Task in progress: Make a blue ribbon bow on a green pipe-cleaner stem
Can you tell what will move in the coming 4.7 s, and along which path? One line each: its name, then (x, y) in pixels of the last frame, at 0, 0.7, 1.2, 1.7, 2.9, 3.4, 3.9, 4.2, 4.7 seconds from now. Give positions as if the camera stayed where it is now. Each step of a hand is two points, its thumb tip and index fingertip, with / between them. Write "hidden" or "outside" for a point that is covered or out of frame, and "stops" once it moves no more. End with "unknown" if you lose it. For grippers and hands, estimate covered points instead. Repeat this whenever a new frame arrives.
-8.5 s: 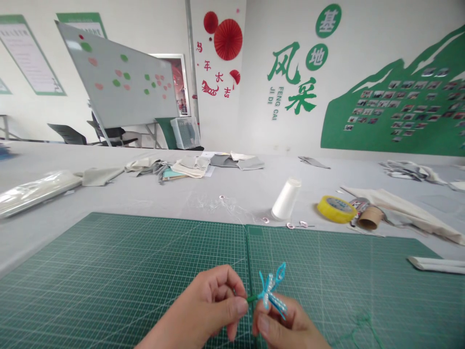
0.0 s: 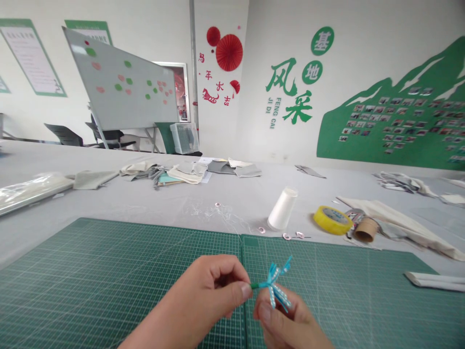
blue ribbon bow on green stem: (270, 284) outside (263, 284) (263, 281) hidden (261, 293) (262, 277) (265, 282) (275, 312)
left hand: (252, 291)/(247, 302) (240, 345)/outside (241, 288)/(240, 304) (249, 286)/(245, 301) outside (239, 296)/(236, 313) (248, 280)/(246, 291) (250, 283)/(250, 295) (254, 314)/(251, 325)
right hand: (261, 309)/(258, 321) (261, 328)/(269, 345) unknown

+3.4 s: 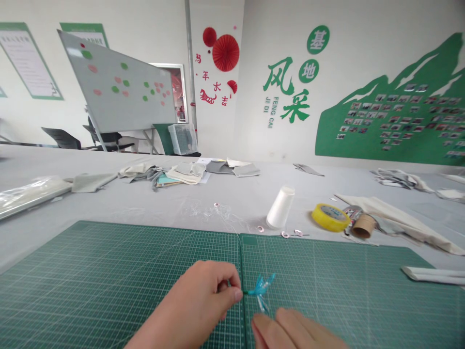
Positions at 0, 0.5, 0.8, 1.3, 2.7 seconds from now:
blue ribbon bow on green stem: (258, 290) (258, 274) (261, 279) (271, 308) (260, 278)
left hand: (236, 294)/(234, 310) (245, 278)/(243, 288) (247, 281)/(246, 292) (251, 311)/(248, 321) (248, 283)/(242, 293)

